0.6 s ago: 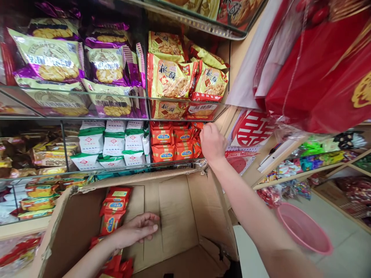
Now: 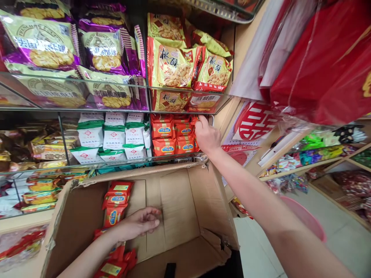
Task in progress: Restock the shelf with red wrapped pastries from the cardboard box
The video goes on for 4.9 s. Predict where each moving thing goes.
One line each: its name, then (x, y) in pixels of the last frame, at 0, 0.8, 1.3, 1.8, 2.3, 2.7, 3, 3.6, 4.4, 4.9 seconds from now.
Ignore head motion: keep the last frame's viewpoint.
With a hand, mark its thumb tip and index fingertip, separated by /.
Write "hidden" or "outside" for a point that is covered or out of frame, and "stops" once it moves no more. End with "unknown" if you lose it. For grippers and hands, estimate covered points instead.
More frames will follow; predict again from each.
left hand: (161, 221)/(161, 217) (160, 226)/(162, 219) (161, 227)/(161, 221) (160, 229)/(161, 222) (162, 229)/(162, 222) (161, 228)/(161, 222) (160, 228)/(160, 223) (160, 227)/(158, 223) (158, 231)/(157, 225) (158, 232)/(157, 226)
right hand: (200, 124)/(198, 126) (199, 125)/(199, 126) (199, 123)/(197, 122) (200, 122)/(199, 122) (200, 121)/(197, 117) (199, 120)/(196, 119) (200, 127)/(197, 118) (178, 131)/(181, 123) (193, 124)/(191, 119) (190, 137)/(184, 128)

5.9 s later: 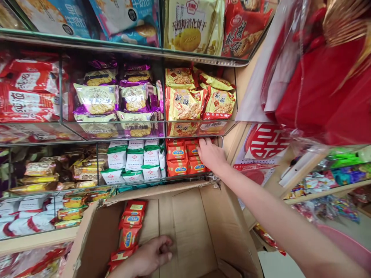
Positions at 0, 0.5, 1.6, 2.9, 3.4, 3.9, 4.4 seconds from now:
red wrapped pastry: hidden hidden hidden (213, 142) (194, 194) (189, 201) (227, 184)
right hand: (199, 147)/(201, 144) (200, 157)/(197, 154) (205, 154)/(206, 148) (218, 149)/(212, 143) (209, 214)/(201, 201) (195, 209)/(193, 194) (232, 193)/(237, 181)

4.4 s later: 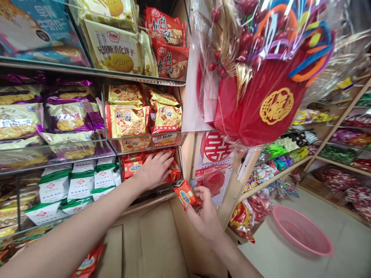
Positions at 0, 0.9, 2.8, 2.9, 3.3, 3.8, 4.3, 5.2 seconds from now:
red wrapped pastry: hidden hidden hidden outside (142, 247) (143, 254) (154, 213) (166, 157)
right hand: (190, 204)/(194, 191) (173, 155)/(172, 154) unknown

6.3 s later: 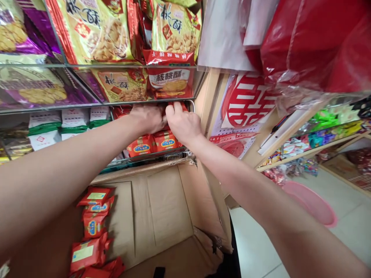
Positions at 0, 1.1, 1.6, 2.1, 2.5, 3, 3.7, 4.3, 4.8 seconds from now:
red wrapped pastry: hidden hidden hidden (110, 242) (136, 201) (137, 213) (151, 184) (155, 195) (191, 172)
right hand: (174, 112)/(170, 112) (146, 248)/(146, 235) unknown

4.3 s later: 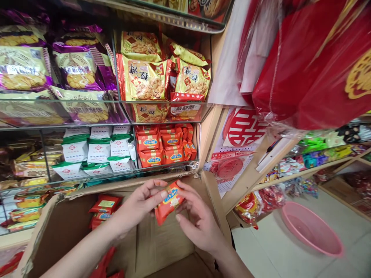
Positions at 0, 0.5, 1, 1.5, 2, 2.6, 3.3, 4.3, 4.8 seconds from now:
red wrapped pastry: (169, 202) (198, 183) (196, 200) (202, 159) (188, 148) (187, 128) hidden hidden hidden
left hand: (169, 193)/(170, 188) (177, 136)/(179, 131) (192, 134)/(190, 126) (188, 135)/(188, 127) (185, 146)/(180, 143) (185, 126)/(182, 124) (188, 127)/(184, 123) (156, 212)/(157, 211) unknown
right hand: (180, 215)/(180, 190) (202, 194)/(202, 185) (200, 209)/(199, 200) (207, 174)/(209, 164) (195, 163)/(191, 153) (181, 143)/(176, 133) (186, 138)/(183, 125) (162, 206)/(158, 199) unknown

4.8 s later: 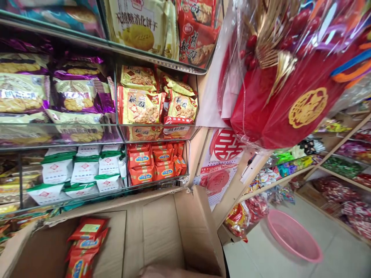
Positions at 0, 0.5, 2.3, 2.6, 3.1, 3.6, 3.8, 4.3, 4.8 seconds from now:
red wrapped pastry: hidden hidden (140, 273) (147, 254) (164, 154) (163, 150) (162, 149) hidden hidden

